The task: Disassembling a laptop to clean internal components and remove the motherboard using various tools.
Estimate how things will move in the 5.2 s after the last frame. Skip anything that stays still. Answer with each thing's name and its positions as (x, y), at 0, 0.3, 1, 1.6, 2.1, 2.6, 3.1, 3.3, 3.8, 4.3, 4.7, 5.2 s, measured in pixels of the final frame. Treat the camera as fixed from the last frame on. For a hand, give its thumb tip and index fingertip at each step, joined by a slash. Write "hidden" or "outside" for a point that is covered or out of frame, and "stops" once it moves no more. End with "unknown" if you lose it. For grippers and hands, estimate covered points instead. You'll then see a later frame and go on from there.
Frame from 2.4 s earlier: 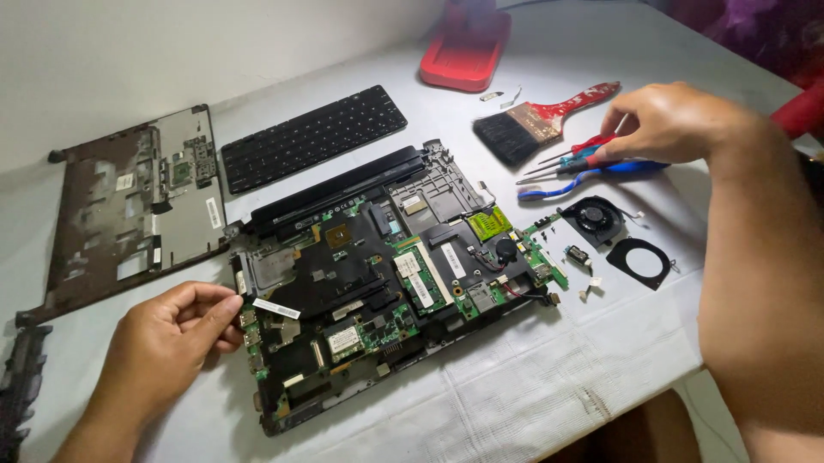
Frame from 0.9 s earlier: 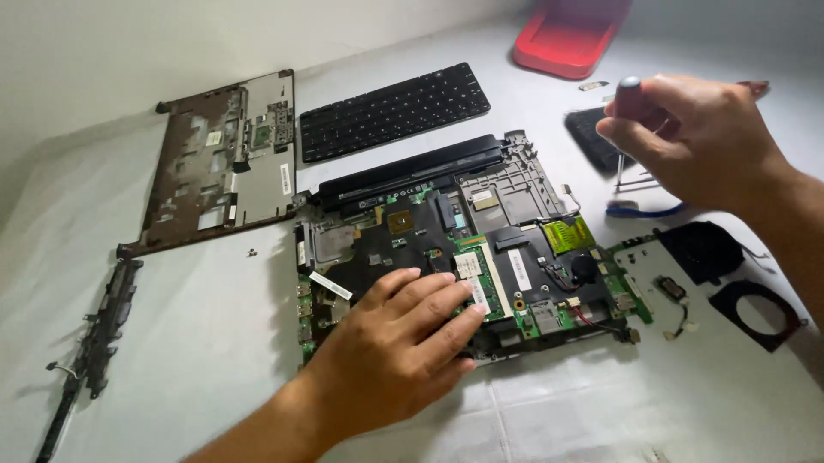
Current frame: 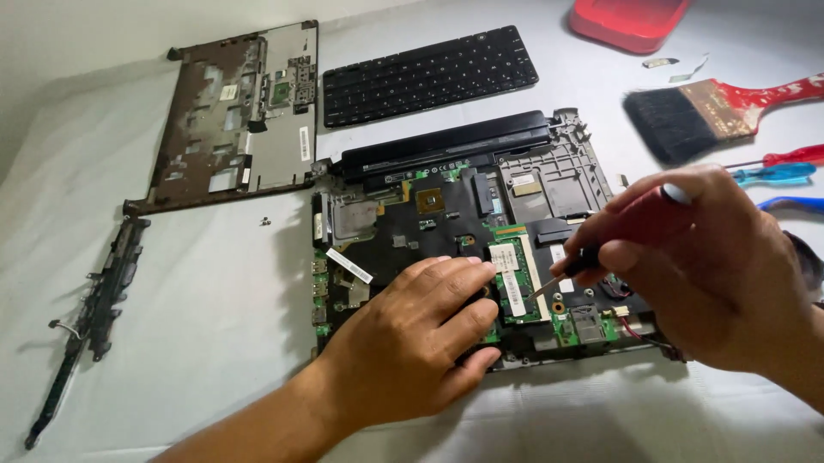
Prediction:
screwdriver with red and black handle: (603, 248) (580, 257) (576, 252) (613, 243) (576, 220) (580, 220) (593, 221) (594, 220) (605, 238) (612, 237) (631, 217) (738, 128)
left hand: (494, 353)/(490, 310) (497, 353)/(493, 310) (485, 293)/(475, 325) (492, 297)/(470, 337) (504, 303)/(480, 331) (506, 305)/(477, 335) (529, 328)/(522, 219) (526, 332)/(521, 222) (521, 326)/(516, 232) (517, 321)/(512, 231) (519, 321)/(513, 232) (514, 326)/(511, 237)
right hand: (610, 250)/(614, 219) (599, 264)/(608, 226) (590, 245)/(586, 229) (622, 248)/(603, 222) (579, 232)/(597, 186) (572, 236)/(580, 195) (588, 238)/(603, 187) (591, 240)/(600, 188) (601, 236)/(591, 217) (608, 235)/(617, 187) (626, 228)/(646, 179) (742, 121)/(766, 98)

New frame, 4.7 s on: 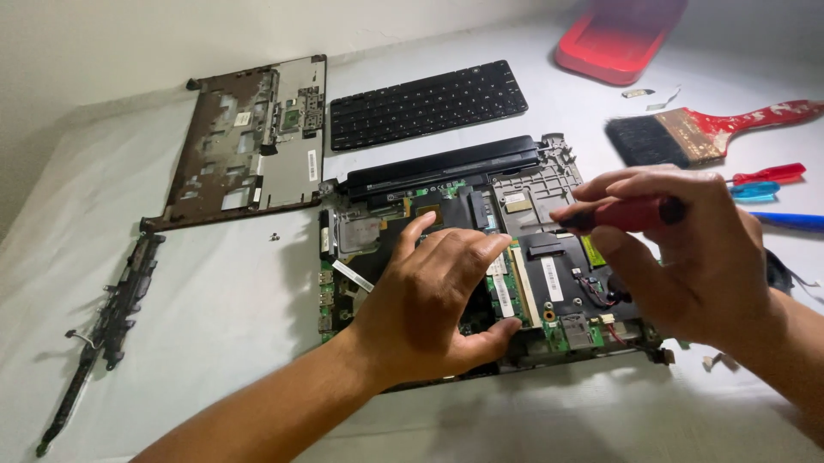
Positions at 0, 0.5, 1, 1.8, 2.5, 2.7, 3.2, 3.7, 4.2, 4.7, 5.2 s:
screwdriver with red and black handle: (595, 217) (703, 149) (710, 180) (712, 174) (702, 177) stops
green RAM module with white labels: (503, 283) (501, 286) (501, 288) (503, 289) (502, 285) (504, 287) (508, 285) (501, 278) (494, 266) (487, 257) (483, 257)
paintbrush with worn red handle: (695, 134) (695, 134) (695, 134) (695, 134) (690, 134) (701, 129) (726, 115) (708, 118) (711, 128) (621, 240) (609, 259)
left hand: (513, 326)/(506, 242) (509, 331)/(504, 247) (509, 333)/(510, 251) (512, 333)/(511, 252) (510, 332)/(507, 247) (509, 331)/(506, 251) (512, 331)/(513, 248) (509, 329)/(503, 239) (499, 315)/(487, 221) (494, 307)/(477, 207) (495, 303)/(467, 196)
right hand: (604, 236)/(620, 193) (711, 144)/(731, 124) (724, 187)/(703, 175) (730, 181)/(699, 169) (788, 133)/(750, 100) (786, 122)/(764, 109) outside outside (740, 93)/(745, 84) (637, 228)/(636, 189) (653, 248)/(652, 201)

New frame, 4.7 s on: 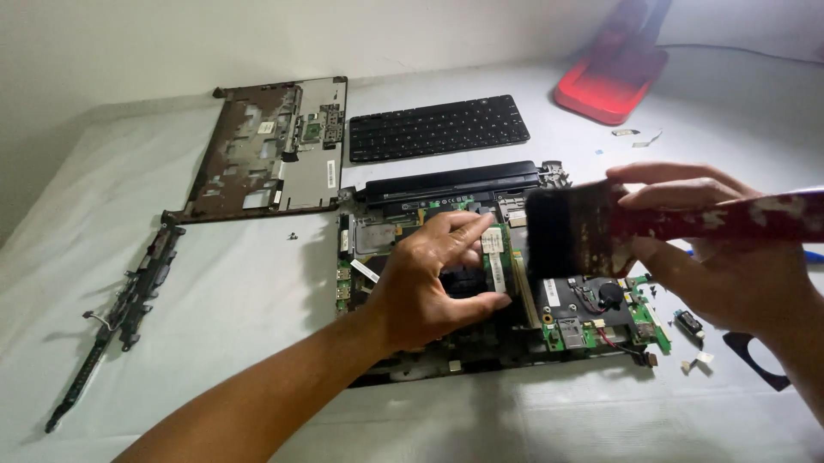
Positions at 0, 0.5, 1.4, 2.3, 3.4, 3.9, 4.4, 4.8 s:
green RAM module with white labels: (496, 260) (493, 258) (476, 269) (456, 286) (444, 279) (446, 292) (435, 275) (438, 287)
paintbrush with worn red handle: (624, 226) (617, 236) (623, 165) (539, 308) (564, 289) (534, 280) (572, 281) (560, 253)
left hand: (501, 304)/(490, 213) (505, 297)/(483, 203) (485, 316)/(473, 213) (470, 328)/(432, 205) (466, 339)/(437, 212) (463, 333)/(434, 215) (458, 335)/(423, 212) (462, 346)/(431, 216)
right hand: (629, 238)/(629, 203) (643, 253)/(642, 213) (617, 199)/(643, 148) (542, 316)/(542, 290) (584, 307)/(569, 262) (557, 294)/(557, 273) (589, 295)/(575, 260) (583, 268)/(580, 231)

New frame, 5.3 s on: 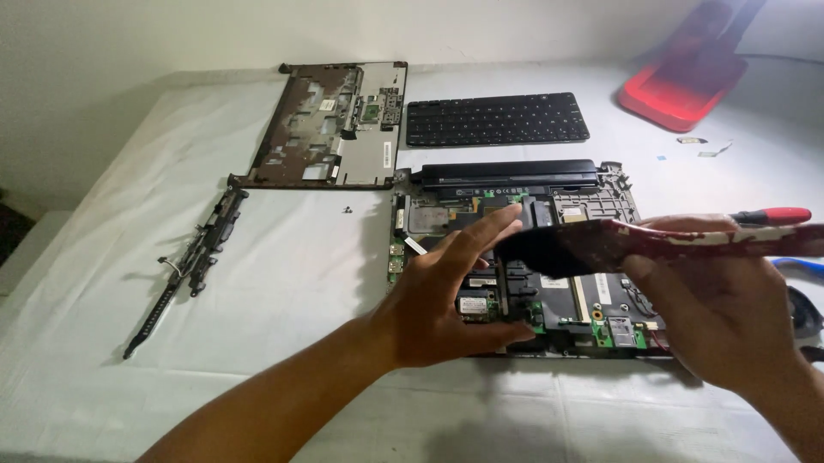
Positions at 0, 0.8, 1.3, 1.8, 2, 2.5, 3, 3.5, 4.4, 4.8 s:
green RAM module with white labels: (502, 286) (500, 289) (506, 284) (504, 278) (496, 278) (473, 273) (484, 259) (483, 256) (504, 260) (494, 267)
paintbrush with worn red handle: (618, 243) (592, 290) (605, 276) (621, 260) (616, 259) (611, 276) (625, 270) (628, 278) (595, 331) (614, 276)
left hand: (526, 338)/(506, 211) (525, 333)/(509, 205) (527, 324)/(518, 217) (508, 316)/(524, 226) (498, 293)/(513, 254) (493, 279)/(497, 249) (497, 269)/(502, 254) (496, 270)/(483, 285) (505, 310)/(511, 276) (498, 289)/(493, 290)
right hand: (636, 264)/(646, 233) (611, 307)/(600, 283) (620, 298)/(624, 272) (627, 271)/(623, 247) (627, 272)/(622, 249) (630, 302)/(627, 269) (634, 285)/(641, 258) (637, 299)/(645, 273) (606, 343)/(600, 314) (640, 295)/(643, 279)

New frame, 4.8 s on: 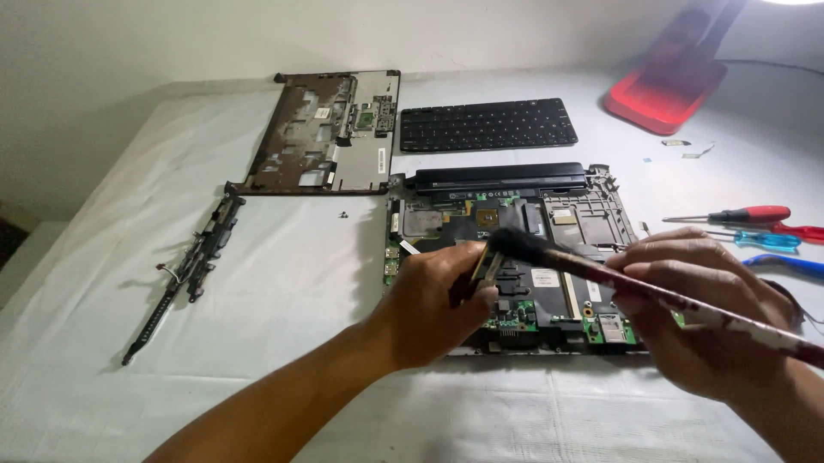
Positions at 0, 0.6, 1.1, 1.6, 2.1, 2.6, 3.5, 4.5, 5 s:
green RAM module with white labels: (485, 268) (467, 264) (456, 275) (485, 244) (494, 238) (499, 246) (507, 266) (483, 292) (488, 263)
paintbrush with worn red handle: (599, 273) (601, 273) (593, 292) (621, 261) (626, 244) (626, 241) (594, 286) (590, 287) (603, 278)
left hand: (489, 289)/(485, 290) (490, 273)/(480, 284) (486, 280)/(493, 272) (478, 272)/(488, 225) (495, 278)/(498, 227) (496, 285)/(501, 231) (488, 276)/(495, 240) (471, 265)/(493, 235) (494, 272)/(487, 213)
right hand: (624, 290)/(626, 274) (620, 291)/(619, 274) (605, 308)/(608, 288) (639, 275)/(637, 262) (633, 264)/(652, 234) (638, 252)/(647, 239) (591, 302)/(599, 278) (605, 307)/(608, 284) (613, 291)/(614, 274)

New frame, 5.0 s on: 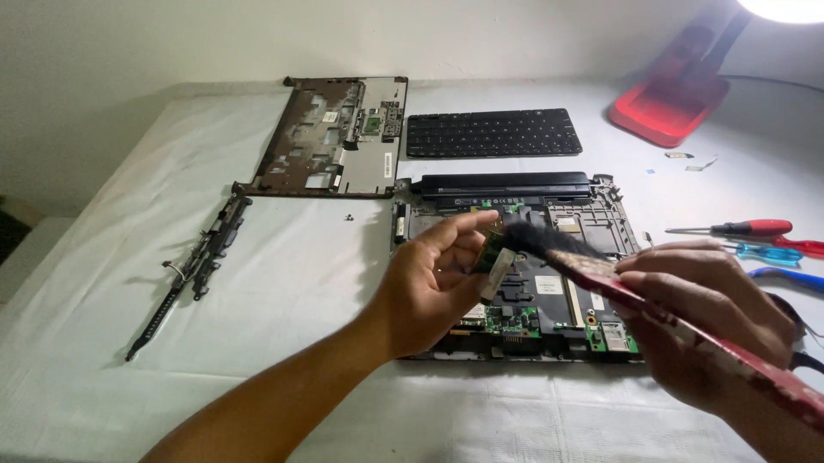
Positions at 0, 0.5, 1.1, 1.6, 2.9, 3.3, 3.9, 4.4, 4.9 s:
green RAM module with white labels: (496, 269) (502, 269) (456, 273) (493, 264) (497, 256) (498, 252) (491, 252) (496, 254) (497, 255)
paintbrush with worn red handle: (612, 286) (622, 271) (613, 286) (628, 261) (632, 254) (636, 246) (636, 228) (628, 228) (629, 230)
left hand: (503, 277)/(496, 219) (500, 281)/(508, 236) (487, 270)/(495, 253) (486, 275)/(491, 274) (496, 272)/(496, 253) (488, 269)/(497, 256) (484, 265)/(490, 223) (487, 276)/(501, 238) (484, 277)/(502, 227)
right hand: (621, 299)/(622, 282) (642, 284)/(645, 270) (641, 307)/(642, 285) (638, 279)/(651, 258) (655, 272)/(667, 243) (654, 260)/(661, 240) (656, 246)/(675, 216) (644, 244)/(671, 220) (647, 241)/(665, 211)

